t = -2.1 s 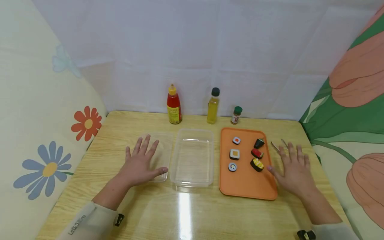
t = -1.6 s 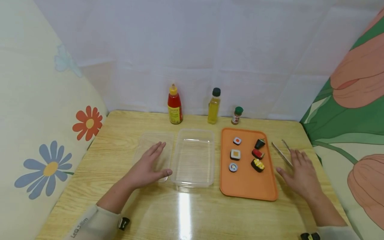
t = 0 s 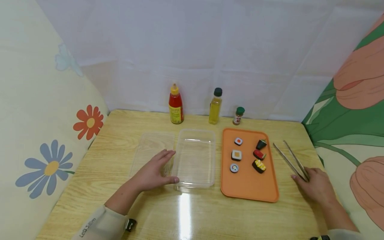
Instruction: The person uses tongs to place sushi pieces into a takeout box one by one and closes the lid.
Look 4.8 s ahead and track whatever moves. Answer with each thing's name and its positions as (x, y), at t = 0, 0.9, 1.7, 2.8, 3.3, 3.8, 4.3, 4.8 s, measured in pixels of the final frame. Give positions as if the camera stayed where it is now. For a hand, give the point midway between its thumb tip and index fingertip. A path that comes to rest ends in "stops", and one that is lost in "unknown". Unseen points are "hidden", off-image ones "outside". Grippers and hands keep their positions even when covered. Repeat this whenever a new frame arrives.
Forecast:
metal tongs: (293, 161) (295, 162) (295, 155) (277, 157) (268, 165) (263, 172) (260, 177) (260, 178)
right hand: (285, 170) (289, 170) (286, 165) (270, 165) (263, 174) (260, 180) (259, 183) (259, 184)

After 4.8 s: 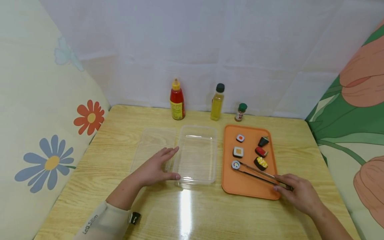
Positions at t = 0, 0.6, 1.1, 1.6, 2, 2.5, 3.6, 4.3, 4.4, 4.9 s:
metal tongs: (262, 176) (263, 175) (263, 172) (262, 166) (260, 161) (257, 155) (238, 145) (229, 144) (228, 144) (223, 142)
small round white-topped sushi roll: (236, 165) (236, 164) (235, 160) (233, 155) (230, 151) (226, 146) (209, 140) (202, 139) (200, 139) (196, 139)
right hand: (260, 182) (261, 181) (261, 177) (260, 172) (259, 167) (255, 161) (236, 151) (227, 148) (225, 148) (220, 145)

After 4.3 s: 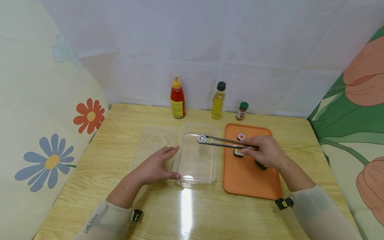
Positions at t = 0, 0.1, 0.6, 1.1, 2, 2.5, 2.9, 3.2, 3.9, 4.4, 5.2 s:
metal tongs: (230, 143) (229, 143) (224, 141) (219, 139) (212, 137) (210, 135) (210, 135) (210, 135) (212, 136) (218, 139) (231, 142)
small round white-topped sushi roll: (202, 139) (201, 139) (197, 138) (193, 138) (189, 138) stops
right hand: (228, 147) (226, 147) (221, 144) (216, 141) (209, 137) (206, 134) (205, 134) (207, 135) (212, 138) (219, 140) (230, 145)

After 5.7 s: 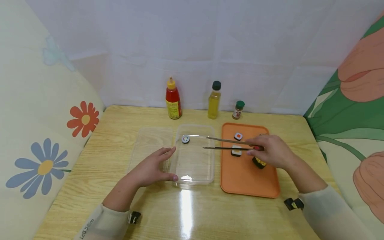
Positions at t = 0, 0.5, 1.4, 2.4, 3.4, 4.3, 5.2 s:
metal tongs: (233, 145) (241, 146) (256, 152) (263, 154) (263, 153) (263, 153) (260, 149)
square sushi roll with orange center: (236, 151) (236, 151) (236, 151) (236, 151) (236, 151) (235, 149) (230, 145)
right hand: (232, 147) (240, 151) (254, 156) (260, 157) (260, 156) (260, 156) (258, 152)

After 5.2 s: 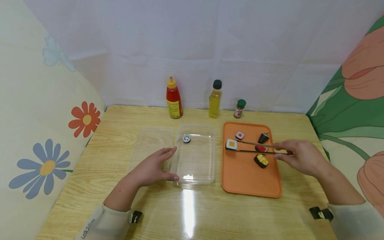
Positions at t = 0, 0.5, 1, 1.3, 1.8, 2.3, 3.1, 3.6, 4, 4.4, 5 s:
metal tongs: (262, 149) (256, 146) (248, 145) (242, 145) (233, 144) (224, 144) (214, 145) (210, 147) (208, 147) (209, 147) (211, 145)
square sushi roll with orange center: (232, 145) (226, 143) (218, 143) (212, 144) (204, 145) (197, 146) (189, 149) (186, 152) stops
right hand: (259, 152) (254, 149) (247, 147) (241, 146) (231, 145) (222, 145) (211, 145) (207, 145) (203, 145) (204, 145) (208, 144)

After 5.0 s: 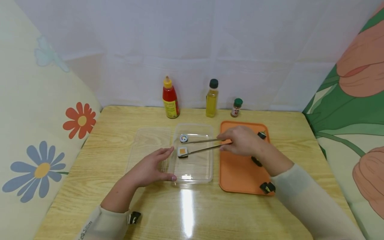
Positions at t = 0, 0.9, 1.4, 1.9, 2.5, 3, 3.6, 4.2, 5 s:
metal tongs: (208, 145) (221, 145) (228, 144) (235, 143) (244, 143) (252, 142) (259, 142) stops
right hand: (205, 143) (219, 145) (227, 146) (234, 145) (243, 146) (250, 146) (255, 145) stops

